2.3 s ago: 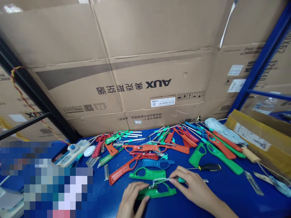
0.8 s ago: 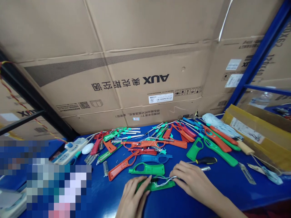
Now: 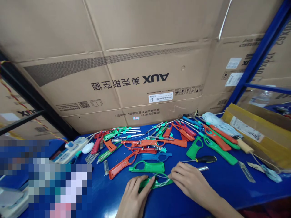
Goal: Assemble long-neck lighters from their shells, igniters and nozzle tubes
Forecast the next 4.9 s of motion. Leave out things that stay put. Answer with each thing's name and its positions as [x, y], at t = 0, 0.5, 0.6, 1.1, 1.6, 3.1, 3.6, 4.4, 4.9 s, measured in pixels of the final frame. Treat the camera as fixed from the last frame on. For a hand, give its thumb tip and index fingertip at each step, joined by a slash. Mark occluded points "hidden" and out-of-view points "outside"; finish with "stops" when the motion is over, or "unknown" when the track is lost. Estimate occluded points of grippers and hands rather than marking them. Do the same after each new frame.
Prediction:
metal nozzle tube with teal collar: [182, 174] [180, 177] [180, 177] [179, 178] [177, 178] [177, 174] stops
left hand: [148, 190]/[156, 178] [149, 191]/[155, 179] [149, 191]/[155, 179] [150, 192]/[155, 181] [153, 192]/[159, 183] stops
right hand: [173, 177]/[170, 180] [171, 181]/[171, 179] [170, 182]/[170, 180] [168, 185]/[167, 185] [167, 182]/[166, 183] [173, 178]/[172, 177] [172, 174]/[170, 175] [172, 180]/[169, 180] [172, 179]/[171, 180]

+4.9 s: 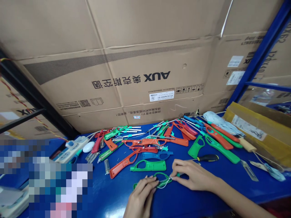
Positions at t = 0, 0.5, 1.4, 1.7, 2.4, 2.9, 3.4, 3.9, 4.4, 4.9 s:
green lighter shell half with igniter: [159, 182] [159, 182] [159, 182] [155, 185] [155, 185] [156, 183] [154, 184] [157, 182] [153, 186] [152, 186]
metal nozzle tube with teal collar: [179, 174] [179, 174] [178, 174] [192, 169] [193, 165] [191, 164] [189, 164] [177, 173] [192, 162] [198, 165]
left hand: [155, 190]/[161, 183] [155, 190]/[161, 184] [155, 190]/[161, 183] [154, 191]/[158, 180] [155, 190]/[159, 182] [155, 191]/[160, 183] [155, 193]/[161, 185] [155, 194]/[160, 186] [155, 191]/[158, 183] [151, 185]/[154, 178]
right hand: [174, 177]/[172, 179] [175, 178]/[172, 179] [177, 177]/[167, 171] [163, 196]/[160, 185] [163, 184]/[161, 185] [165, 181]/[163, 183] [167, 184]/[164, 186] [169, 177]/[164, 177] [160, 185]/[161, 181] [166, 182]/[158, 182]

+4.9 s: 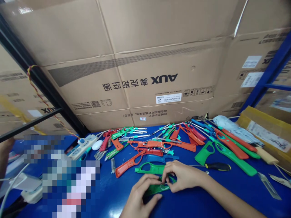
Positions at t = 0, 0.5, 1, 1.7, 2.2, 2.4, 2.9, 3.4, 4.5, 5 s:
metal nozzle tube with teal collar: [206, 173] [208, 171] [206, 171] [206, 171] [205, 172] [205, 172] [203, 173] [202, 173] [202, 173] [200, 174]
clear lighter fuel tank: [113, 165] [112, 172] [150, 188] [153, 185] stops
left hand: [155, 189]/[159, 181] [109, 176]/[111, 171] [145, 196]/[146, 186] [151, 192]/[155, 185] [152, 192]/[156, 185] [152, 193]/[155, 185] [151, 193]/[153, 186] [151, 193]/[154, 187] [149, 198]/[156, 188] unknown
right hand: [171, 187]/[163, 186] [174, 187]/[165, 186] [166, 187]/[165, 185] [165, 183]/[165, 184] [165, 184]/[164, 185] [165, 185]/[164, 186] [164, 184]/[162, 186] [163, 185]/[162, 187] [163, 188]/[162, 186] [162, 188]/[164, 186]

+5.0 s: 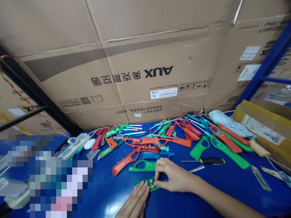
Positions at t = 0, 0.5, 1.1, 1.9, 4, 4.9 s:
green lighter shell half with igniter: [153, 185] [153, 186] [154, 185] [146, 189] [141, 183] [146, 186]
metal nozzle tube with teal collar: [194, 170] [196, 173] [197, 171] [191, 182] [186, 188] [186, 188]
clear lighter fuel tank: [146, 184] [147, 184] [146, 186] [141, 189] [133, 185] [138, 186]
right hand: [156, 186]/[158, 183] [155, 185]/[157, 179] [156, 166]/[158, 166] [147, 197]/[145, 189] [168, 139]/[164, 140] [167, 152]/[168, 151]

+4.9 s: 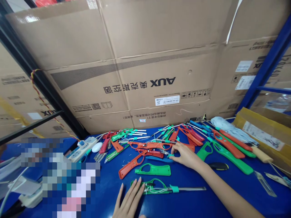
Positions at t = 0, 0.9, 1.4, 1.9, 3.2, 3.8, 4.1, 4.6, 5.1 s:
green lighter shell half with igniter: [152, 188] [163, 188] [163, 189] [163, 190] [161, 185] [162, 184] [161, 185] [159, 185] [158, 186]
metal nozzle tube with teal collar: [179, 189] [179, 189] [179, 189] [179, 189] [179, 189] [181, 174] [181, 174] [194, 172] [195, 169]
small teal lighter trigger: [170, 156] [168, 156] [165, 165] [164, 163] [159, 166] [163, 177] [163, 177] [162, 180] [163, 182]
left hand: [146, 212]/[147, 186] [156, 194]/[159, 180] [153, 193]/[157, 183] [153, 193]/[157, 183] [160, 194]/[162, 184] [160, 190]/[165, 187] [161, 191]/[166, 186] [159, 192]/[165, 188] [157, 193]/[161, 191]
right hand: [172, 156]/[172, 155] [164, 160]/[162, 161] [163, 161]/[158, 163] [162, 169]/[161, 164] [162, 169]/[163, 169] [168, 178]/[170, 180] [169, 178]/[170, 180] [171, 183]/[170, 188] [172, 183]/[172, 187]

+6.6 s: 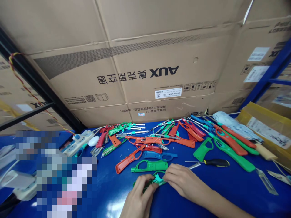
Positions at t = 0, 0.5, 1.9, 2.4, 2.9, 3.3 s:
metal nozzle tube with teal collar: [192, 167] [192, 167] [176, 172] [180, 181] stops
empty green lighter shell half: [151, 166] [151, 166] [151, 166] [151, 166] [150, 167] [143, 167]
left hand: [152, 189]/[161, 184] [152, 189]/[160, 184] [151, 189]/[156, 181] [149, 192]/[163, 181] [127, 174]/[138, 162] [125, 170]/[131, 162]
right hand: [167, 180]/[165, 184] [166, 181]/[162, 182] [172, 165]/[169, 167] [189, 166]/[185, 168] [159, 174]/[157, 171] [141, 170]/[139, 162]

